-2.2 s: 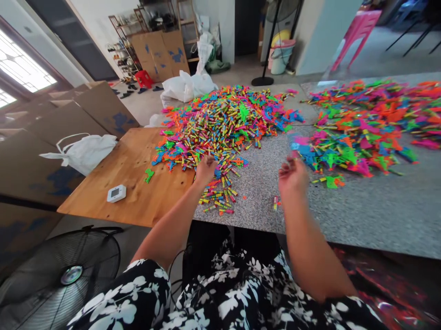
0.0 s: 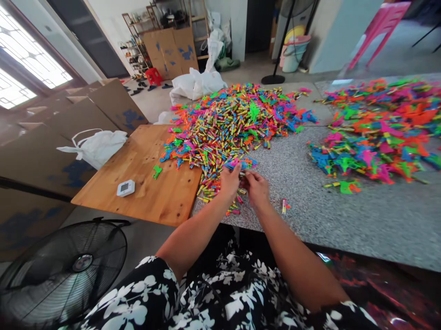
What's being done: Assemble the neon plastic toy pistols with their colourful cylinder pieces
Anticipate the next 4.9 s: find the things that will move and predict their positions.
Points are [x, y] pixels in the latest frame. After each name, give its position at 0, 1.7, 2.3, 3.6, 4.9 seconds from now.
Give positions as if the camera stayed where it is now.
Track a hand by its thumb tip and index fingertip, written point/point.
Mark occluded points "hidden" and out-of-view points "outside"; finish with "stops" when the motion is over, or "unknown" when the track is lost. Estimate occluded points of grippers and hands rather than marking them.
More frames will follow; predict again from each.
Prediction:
left hand: [241, 162]/[239, 168] [242, 160]/[230, 168] [243, 163]/[232, 170] [249, 172]/[245, 167] [249, 179]/[246, 169]
right hand: [245, 172]/[243, 172] [246, 166]/[244, 167] [248, 165]/[249, 168] [247, 159]/[243, 159] [253, 171]/[253, 171]

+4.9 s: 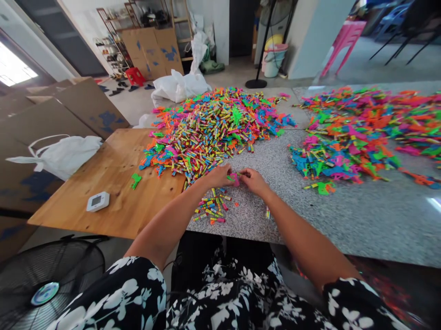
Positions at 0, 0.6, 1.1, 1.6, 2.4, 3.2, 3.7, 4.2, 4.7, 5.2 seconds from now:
left hand: [235, 185]/[231, 174] [234, 182]/[238, 172] [237, 191]/[241, 179] [157, 150]/[151, 148] [185, 167]/[178, 166] [184, 188]/[182, 179] [213, 185]/[201, 174] [163, 249]/[168, 246] unknown
right hand: [238, 177]/[238, 176] [244, 172]/[241, 173] [242, 185]/[242, 187] [281, 159]/[273, 161] [214, 182]/[216, 170] [194, 202]/[192, 195] [212, 167]/[209, 166] [209, 216]/[207, 206] [214, 210]/[207, 206] [216, 200]/[215, 196]

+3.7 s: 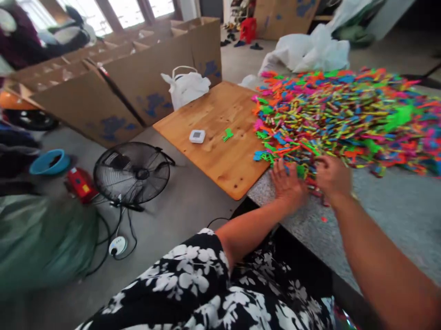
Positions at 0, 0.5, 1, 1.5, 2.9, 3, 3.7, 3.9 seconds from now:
orange toy pistol: hidden hidden hidden [303, 189] [340, 197] [342, 195] [344, 199] [342, 209]
colourful cylinder piece: hidden hidden hidden hidden [359, 211] [350, 212] [352, 214] [349, 216]
left hand: [301, 179]/[294, 161] [217, 200]/[220, 200] unknown
right hand: [317, 161]/[308, 157] [281, 205]/[283, 195] [288, 203]/[284, 195] [297, 196]/[299, 191] [356, 219]/[350, 215] [349, 215]/[344, 213] [352, 218]/[339, 211] [347, 218]/[338, 217]

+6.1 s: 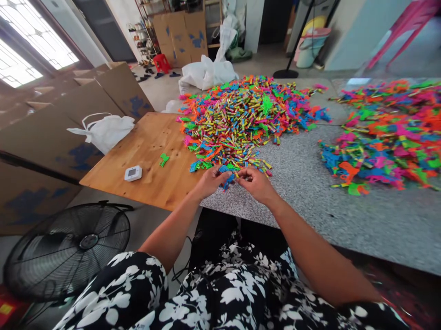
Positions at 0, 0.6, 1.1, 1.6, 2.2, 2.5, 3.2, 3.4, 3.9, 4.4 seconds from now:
blue toy pistol: [229, 175] [231, 175] [231, 175] [240, 181] hidden hidden hidden hidden hidden hidden
green toy pistol: hidden hidden hidden hidden [234, 168] [233, 169] [235, 179] [236, 180] [236, 184] [252, 177]
yellow cylinder piece: [240, 174] [244, 174] [244, 174] [251, 179] hidden hidden hidden hidden hidden hidden
yellow cylinder piece: hidden hidden hidden hidden hidden [258, 165] [249, 172] [249, 174] [250, 178] [264, 172]
right hand: [236, 177]/[238, 176] [245, 172]/[245, 172] [245, 171]/[247, 173] [250, 176]/[252, 179] [251, 181]/[251, 181] [251, 168]/[254, 171] [243, 176]/[246, 174] [244, 179]/[246, 177] [245, 181]/[247, 180] [262, 175]/[264, 175]

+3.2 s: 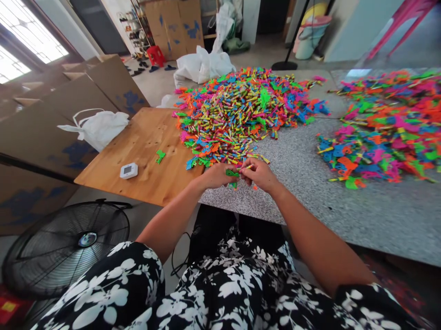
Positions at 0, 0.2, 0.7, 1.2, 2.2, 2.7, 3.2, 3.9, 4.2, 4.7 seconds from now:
green toy pistol: [232, 175] [233, 176] [232, 179] [249, 173] [305, 153] stops
blue toy pistol: hidden hidden hidden hidden [217, 168] [228, 172] [229, 174] hidden hidden hidden
yellow cylinder piece: [245, 168] [246, 169] [246, 173] [261, 167] [323, 150] [323, 150] [323, 150] hidden hidden hidden
left hand: [238, 181]/[238, 179] [238, 182]/[239, 180] [239, 186]/[238, 185] [231, 173]/[229, 173] [221, 171]/[222, 167] [229, 172]/[229, 171] [230, 174]/[228, 176] [192, 159]/[192, 157] [197, 168]/[195, 167] [215, 171]/[212, 171]
right hand: [240, 171]/[243, 169] [241, 174]/[243, 172] [242, 177]/[244, 176] [259, 170]/[262, 170] [237, 165]/[240, 166] [234, 167]/[234, 166] [234, 173]/[233, 170] [288, 159]/[286, 157] [227, 175]/[227, 175] [219, 172]/[224, 172]

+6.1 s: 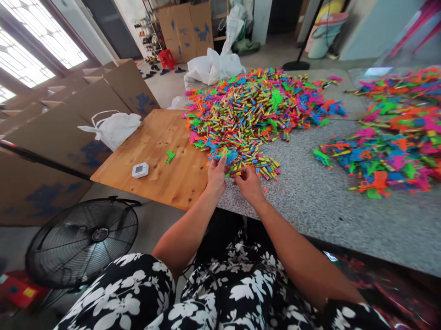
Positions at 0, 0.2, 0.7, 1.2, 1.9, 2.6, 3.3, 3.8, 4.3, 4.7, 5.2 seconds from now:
blue toy pistol: [229, 159] [233, 159] [238, 161] [239, 163] hidden hidden hidden hidden hidden hidden hidden
green toy pistol: hidden hidden hidden hidden [230, 171] [230, 176] [235, 178] [243, 193] [244, 194] [245, 194] [245, 200]
yellow cylinder piece: hidden hidden hidden hidden hidden hidden [264, 173] [253, 183] [255, 183] [256, 183] [256, 193]
left hand: [228, 154]/[226, 156] [231, 155]/[228, 159] [234, 158]/[231, 162] [238, 161]/[235, 164] [222, 170]/[216, 160] [226, 182]/[221, 178] [233, 183]/[230, 180] [245, 191]/[242, 192] [246, 192]/[242, 193] [247, 192]/[241, 194] [248, 199]/[243, 198]
right hand: [233, 174]/[235, 173] [233, 174]/[232, 174] [235, 172]/[234, 178] [238, 171]/[240, 179] [245, 171]/[250, 170] [246, 171]/[246, 168] [255, 174]/[258, 175] [249, 184]/[251, 182] [251, 185]/[252, 183] [252, 185]/[253, 184] [252, 196]/[255, 195]

